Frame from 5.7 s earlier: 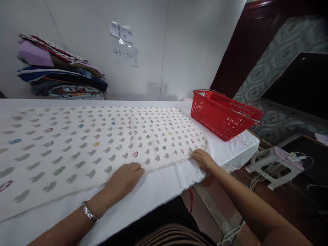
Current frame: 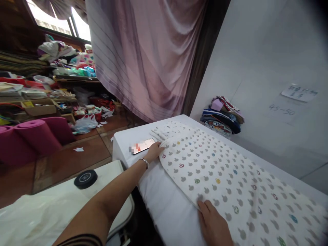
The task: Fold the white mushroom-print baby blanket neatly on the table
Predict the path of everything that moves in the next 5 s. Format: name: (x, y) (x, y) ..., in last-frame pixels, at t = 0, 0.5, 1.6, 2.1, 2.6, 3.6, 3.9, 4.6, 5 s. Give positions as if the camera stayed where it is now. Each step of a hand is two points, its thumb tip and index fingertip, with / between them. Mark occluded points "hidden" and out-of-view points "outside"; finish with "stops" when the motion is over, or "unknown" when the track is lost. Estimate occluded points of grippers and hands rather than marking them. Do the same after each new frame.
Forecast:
white mushroom-print baby blanket: (240, 184) (236, 182) (241, 183) (241, 180) (239, 179) (218, 161) (220, 158) stops
left hand: (164, 148)/(163, 146) (165, 144)/(164, 142) (165, 140)/(163, 140) (161, 139)/(162, 141) (162, 140)/(163, 142) (166, 142)/(166, 143) (166, 142)/(167, 143) (164, 141)/(165, 142) (163, 141)/(164, 142)

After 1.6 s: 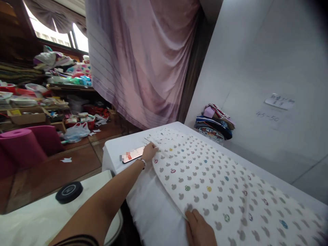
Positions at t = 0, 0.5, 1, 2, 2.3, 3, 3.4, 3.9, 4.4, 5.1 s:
white mushroom-print baby blanket: (232, 190) (232, 187) (230, 186) (210, 168) (211, 165) (211, 166) (211, 165) stops

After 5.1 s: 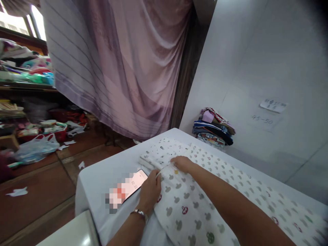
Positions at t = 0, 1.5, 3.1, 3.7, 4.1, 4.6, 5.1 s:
white mushroom-print baby blanket: (236, 188) (237, 183) (238, 185) (276, 243) outside outside outside
left hand: (160, 174)/(161, 174) (159, 173)/(159, 174) (160, 174)/(160, 176) (159, 174)/(160, 174) (161, 177)/(159, 177) (163, 190)/(160, 192) (170, 211)/(164, 213)
right hand: (176, 164)/(172, 163) (190, 150)/(188, 149) (182, 146)/(183, 146) outside outside outside outside

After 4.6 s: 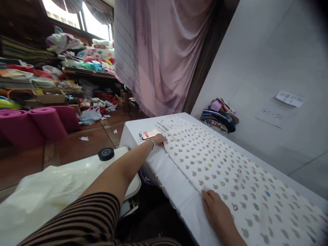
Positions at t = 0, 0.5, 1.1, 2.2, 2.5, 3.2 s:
left hand: (168, 139)/(166, 140) (170, 147)/(167, 147) (169, 146)/(167, 147) (174, 145)/(170, 149) unknown
right hand: (206, 200)/(200, 193) (188, 178)/(188, 177) (185, 171)/(185, 173) (186, 167)/(184, 170) (187, 166)/(185, 169) (184, 164)/(182, 166)

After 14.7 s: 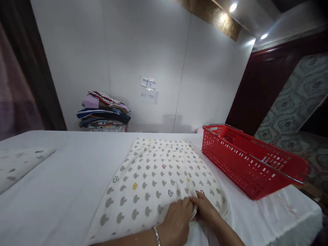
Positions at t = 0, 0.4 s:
left hand: (186, 225)/(195, 207) (159, 225)/(173, 215)

